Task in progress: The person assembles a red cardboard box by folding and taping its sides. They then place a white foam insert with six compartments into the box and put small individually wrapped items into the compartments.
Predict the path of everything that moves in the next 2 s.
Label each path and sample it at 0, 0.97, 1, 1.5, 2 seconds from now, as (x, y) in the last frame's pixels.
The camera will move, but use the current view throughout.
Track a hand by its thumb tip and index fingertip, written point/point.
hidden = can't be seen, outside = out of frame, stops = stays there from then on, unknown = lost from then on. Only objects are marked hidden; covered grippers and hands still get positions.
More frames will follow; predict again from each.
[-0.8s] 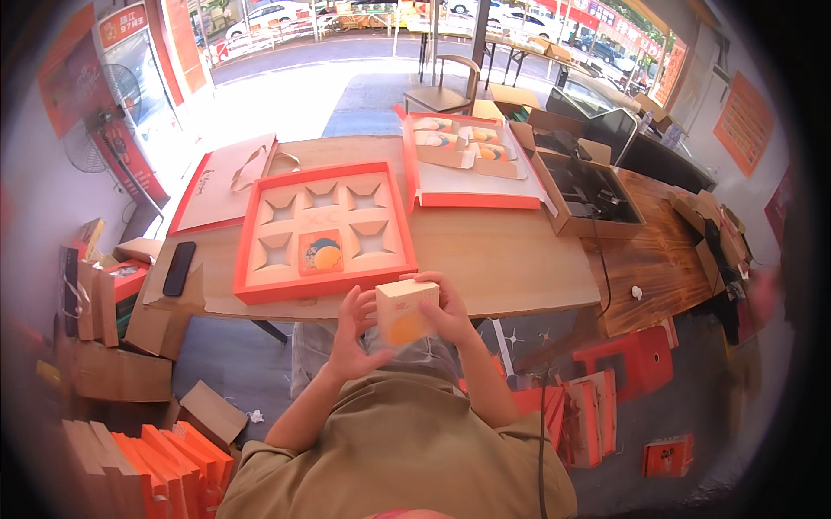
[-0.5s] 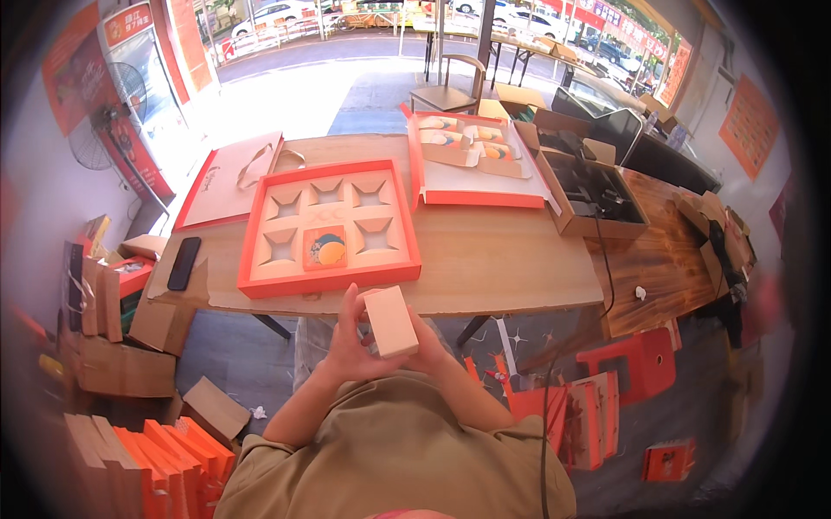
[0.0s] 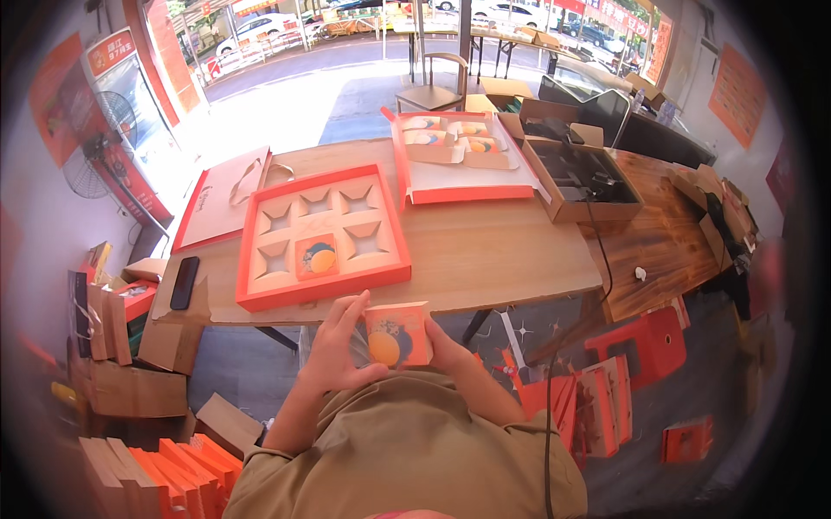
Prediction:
small orange printed box: (397, 335) (256, 260) (257, 260) (284, 266) (286, 273)
red gift box tray with six-compartment insert: (319, 236) (319, 236) (319, 236) (332, 247) (331, 250)
left hand: (391, 371)/(365, 293) (262, 284)/(243, 236) (262, 282)/(243, 235) (284, 289)/(284, 238) (282, 295)/(293, 246)
right hand: (421, 320)/(384, 321) (385, 306)/(387, 263) (386, 302)/(388, 262) (414, 294)/(417, 280) (416, 294)/(417, 278)

